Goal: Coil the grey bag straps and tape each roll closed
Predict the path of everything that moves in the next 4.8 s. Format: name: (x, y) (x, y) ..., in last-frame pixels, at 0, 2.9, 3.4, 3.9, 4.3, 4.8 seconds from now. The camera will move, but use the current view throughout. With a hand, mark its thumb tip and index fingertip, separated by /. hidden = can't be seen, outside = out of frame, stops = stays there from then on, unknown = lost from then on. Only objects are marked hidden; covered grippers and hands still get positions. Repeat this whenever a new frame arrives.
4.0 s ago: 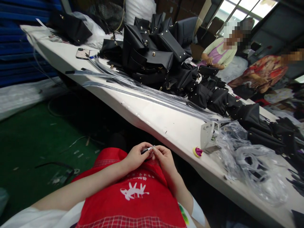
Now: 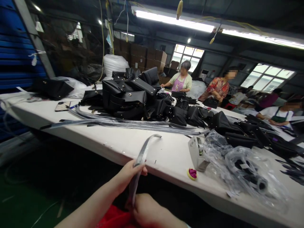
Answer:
grey plastic-sleeved strap: (138, 168) (133, 190) (65, 211) (92, 205) (93, 192) (110, 171)
left hand: (143, 163)/(145, 163) (142, 180)/(142, 197) (109, 180)/(115, 166) (117, 172)/(133, 177) (113, 177)/(113, 185) (109, 150)/(123, 154)
right hand: (130, 209)/(131, 207) (145, 172)/(146, 166) unknown

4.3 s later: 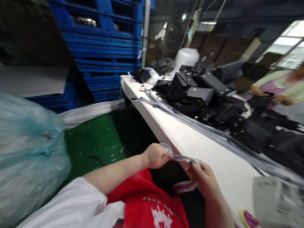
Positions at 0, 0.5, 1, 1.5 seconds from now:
grey plastic-sleeved strap: (175, 157) (179, 148) (184, 160) (177, 137)
left hand: (174, 155)/(168, 159) (181, 132)/(189, 142) (187, 151)/(181, 171) (173, 124)/(183, 131)
right hand: (191, 166)/(186, 170) (171, 168)/(166, 168) (196, 161)/(190, 160) (176, 173)/(170, 174)

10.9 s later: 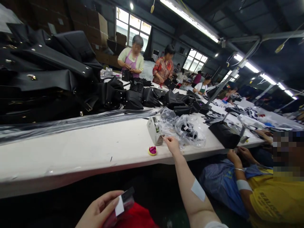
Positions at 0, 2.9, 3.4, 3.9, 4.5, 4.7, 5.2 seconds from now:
grey plastic-sleeved strap: hidden (72, 127) (66, 134) (73, 219) (57, 216) (52, 211) (78, 217)
left hand: (121, 194)/(124, 193) (88, 138)/(85, 133) (72, 137)/(74, 136) outside/(91, 206) (44, 191)/(58, 201) (67, 194)/(87, 199) (72, 217)/(73, 226)
right hand: (163, 137)/(163, 139) (163, 150)/(164, 144) unknown

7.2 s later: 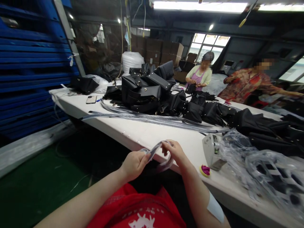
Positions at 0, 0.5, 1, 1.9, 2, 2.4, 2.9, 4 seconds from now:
grey plastic-sleeved strap: (153, 153) (139, 148) (149, 159) (152, 104) (144, 107) (149, 143) (134, 132) (148, 174)
left hand: (150, 155)/(148, 166) (140, 144)/(144, 141) (150, 150)/(146, 168) (145, 82)/(158, 91) (145, 96)/(151, 96) (149, 145)/(140, 155) (127, 121)/(136, 123) (150, 156)/(150, 174)
right hand: (163, 145)/(163, 151) (146, 180)/(140, 187) (154, 156)/(149, 155) (147, 139)/(153, 146) (140, 157)/(150, 166) (155, 144)/(155, 151) (142, 161)/(139, 168) (154, 167)/(150, 169)

